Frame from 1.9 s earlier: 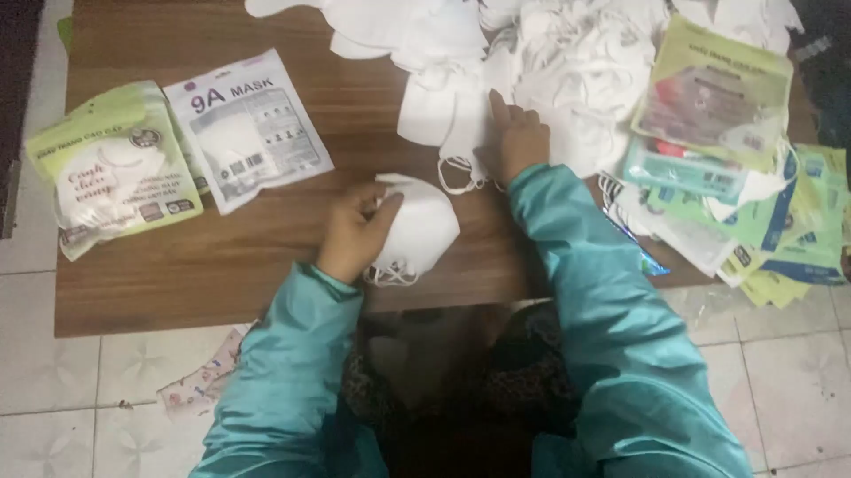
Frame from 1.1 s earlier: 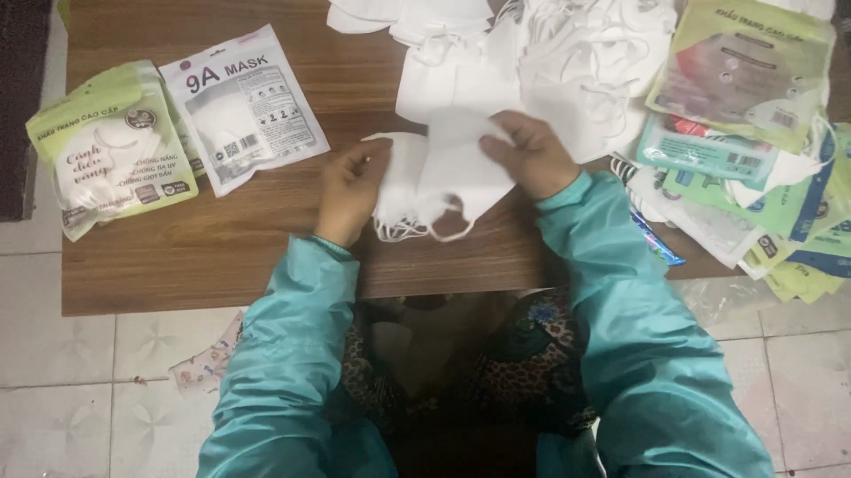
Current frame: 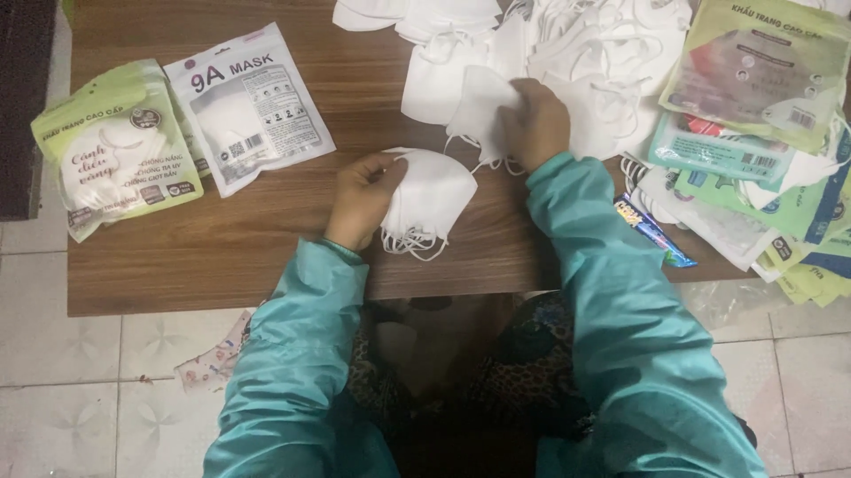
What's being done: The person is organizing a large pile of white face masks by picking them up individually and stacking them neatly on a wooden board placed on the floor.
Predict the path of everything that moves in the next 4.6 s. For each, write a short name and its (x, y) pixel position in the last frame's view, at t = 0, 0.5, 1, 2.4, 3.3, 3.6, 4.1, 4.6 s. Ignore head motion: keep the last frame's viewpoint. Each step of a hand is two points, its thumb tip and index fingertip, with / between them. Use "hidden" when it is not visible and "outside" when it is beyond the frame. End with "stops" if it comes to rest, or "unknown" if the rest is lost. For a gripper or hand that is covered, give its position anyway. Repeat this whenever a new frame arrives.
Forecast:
white folded face mask: (487, 113) (469, 172) (440, 188) hidden hidden hidden hidden hidden
white folded face mask: hidden hidden hidden (503, 70) (514, 66) (511, 82) (509, 149) (514, 143)
right hand: (509, 113)/(514, 83) (479, 153)/(478, 139) (456, 167)/(456, 165) (471, 121)/(476, 115) (531, 104)/(528, 95) (536, 107)/(537, 84) (527, 115)/(523, 104) (540, 116)/(544, 79)

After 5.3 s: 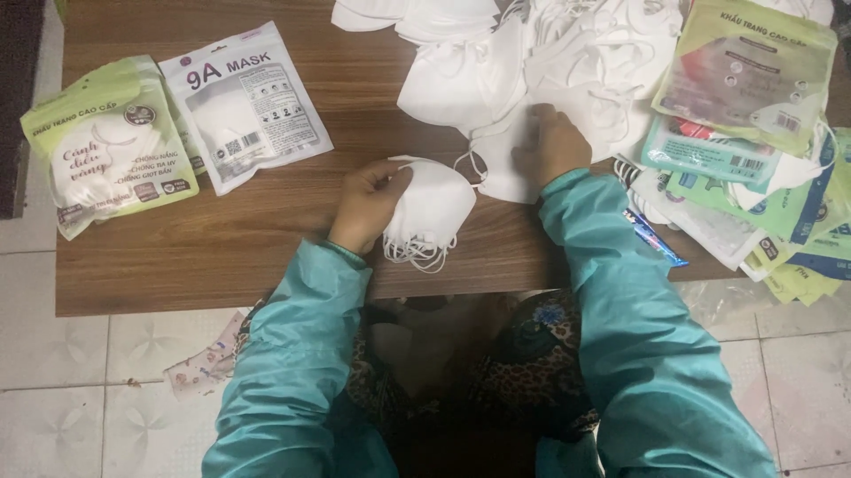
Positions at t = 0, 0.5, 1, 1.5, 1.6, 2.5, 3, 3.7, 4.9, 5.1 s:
white folded face mask: (507, 154) (513, 133) (497, 201) (452, 211) (450, 213) hidden hidden hidden hidden hidden
white folded face mask: hidden (517, 137) (517, 137) (517, 137) (517, 137) (516, 145) (516, 145) (511, 147) (515, 146) (485, 169)
right hand: (521, 154)/(537, 114) (523, 125)/(533, 113) (495, 167)/(498, 151) (442, 189)/(446, 182) (438, 191)/(442, 184) (523, 144)/(544, 103) (526, 145)/(531, 119) (530, 143)/(537, 121) (532, 126)/(557, 66) (495, 150)/(512, 92)

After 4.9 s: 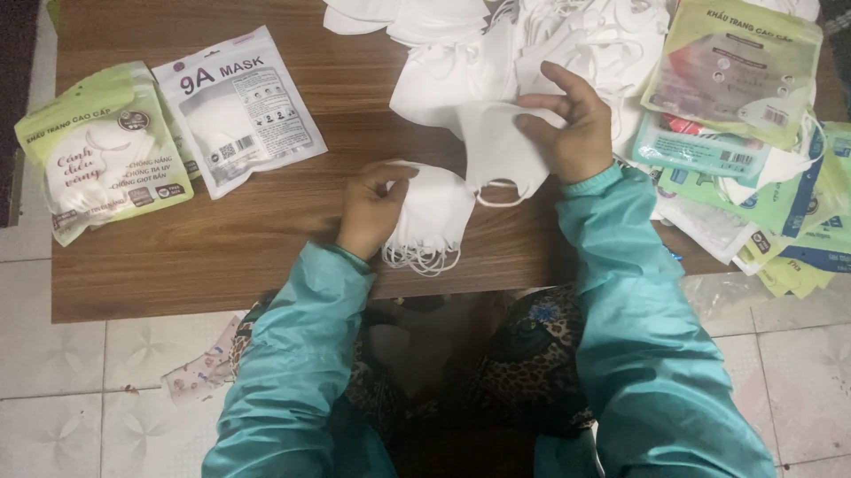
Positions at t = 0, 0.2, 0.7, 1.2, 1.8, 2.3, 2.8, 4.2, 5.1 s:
white folded face mask: (503, 149) (470, 173) (442, 189) hidden hidden hidden hidden hidden hidden
white folded face mask: hidden hidden (555, 123) (545, 113) (536, 118) (433, 181) (448, 208) hidden hidden
white folded face mask: hidden hidden hidden hidden hidden (509, 138) (509, 138) (488, 154) (491, 151)
left hand: (404, 186)/(415, 173) (409, 173)/(412, 166) (414, 166)/(417, 171) (402, 180)/(402, 172) (397, 178)/(404, 168) (404, 171)/(418, 169) (418, 176)/(432, 183) (416, 186)/(429, 174) (423, 194)/(430, 179)
right hand: (522, 127)/(545, 69) (486, 152)/(501, 95) (455, 163)/(462, 129) (554, 117)/(559, 77) (559, 105)/(559, 101) (430, 216)/(437, 209) (462, 175)/(461, 165) (497, 133)/(500, 130) (523, 122)/(528, 118)

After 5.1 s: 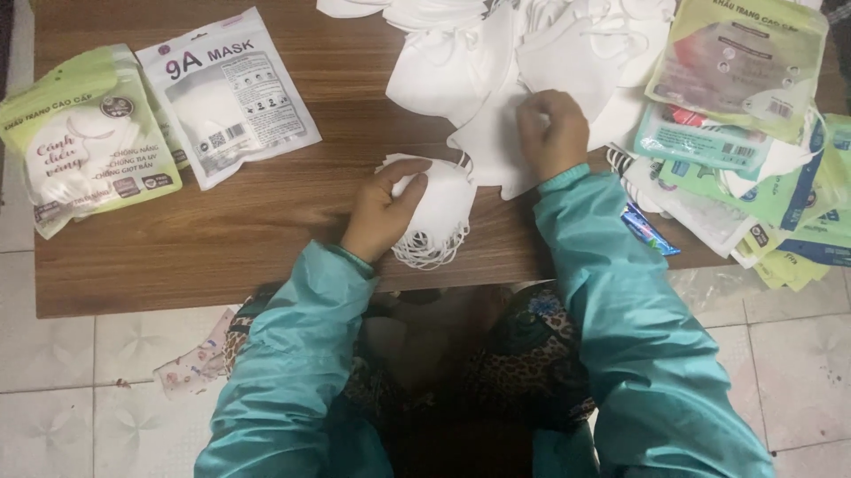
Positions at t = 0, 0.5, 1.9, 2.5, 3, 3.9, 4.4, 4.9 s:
stack of white face masks: (437, 204) (437, 206) (439, 204) (440, 205) (428, 221) (442, 209) stops
white folded face mask: (492, 141) (490, 139) (512, 146) (507, 141) (453, 184) (444, 201) hidden hidden
left hand: (420, 184)/(428, 169) (422, 186)/(430, 172) (413, 175)/(417, 148) (417, 178)/(425, 167) (395, 151)/(423, 162) (412, 179)/(425, 168) stops
right hand: (524, 110)/(529, 106) (511, 120)/(514, 107) (542, 119)/(546, 113) (538, 123)/(536, 118) (477, 153)/(476, 145) (477, 131)/(485, 113) (469, 93)/(506, 86) (459, 102)/(517, 70)

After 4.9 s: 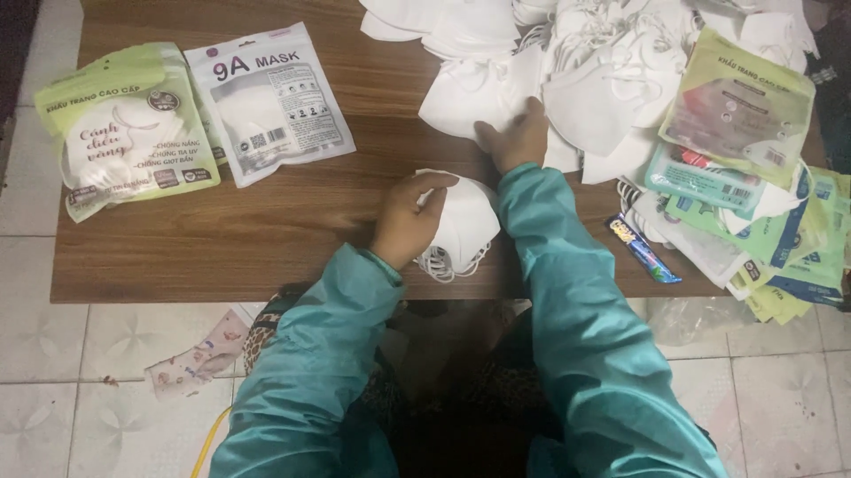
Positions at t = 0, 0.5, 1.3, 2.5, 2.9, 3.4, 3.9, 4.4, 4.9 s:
small bunch of white face masks: (476, 96) (508, 121) (539, 128) (542, 118) (542, 118) (542, 118) (542, 118) (542, 118) hidden
white folded face mask: hidden hidden (526, 142) (505, 171) (464, 217) (459, 220) hidden hidden hidden
left hand: (441, 188)/(457, 180) (443, 191)/(458, 182) (439, 194)/(454, 188) (438, 172)/(455, 181) (427, 162)/(436, 173) (434, 182)/(439, 189) (435, 188)/(439, 184) (437, 198)/(445, 183) (436, 195)/(451, 188)
right hand: (479, 124)/(534, 99) (536, 136)/(546, 115) (532, 163)/(562, 147) (534, 152)/(535, 139) (475, 191)/(476, 190) (468, 194)/(465, 190) (541, 156)/(562, 136) (535, 157)/(560, 135) (562, 130)/(566, 127)

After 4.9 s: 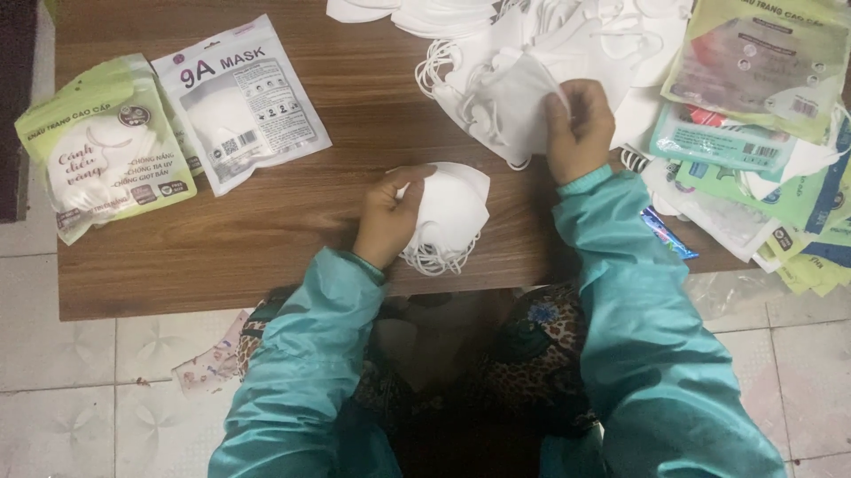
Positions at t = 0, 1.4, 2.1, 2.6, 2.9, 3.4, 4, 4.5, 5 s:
white folded face mask: (521, 104) (454, 201) hidden hidden hidden hidden hidden hidden hidden
white folded face mask: hidden (524, 108) (532, 108) (461, 212) (458, 212) hidden hidden hidden hidden
white folded face mask: hidden hidden hidden (512, 106) (512, 106) (504, 116) (500, 117) (501, 115) (526, 83)
right hand: (553, 96)/(559, 92) (535, 112)/(573, 66) (570, 83)/(576, 76) (457, 171)/(459, 160) (449, 172)/(451, 164) (529, 108)/(553, 72) (526, 111)/(544, 76) (529, 111)/(542, 77) (562, 65)/(566, 56)

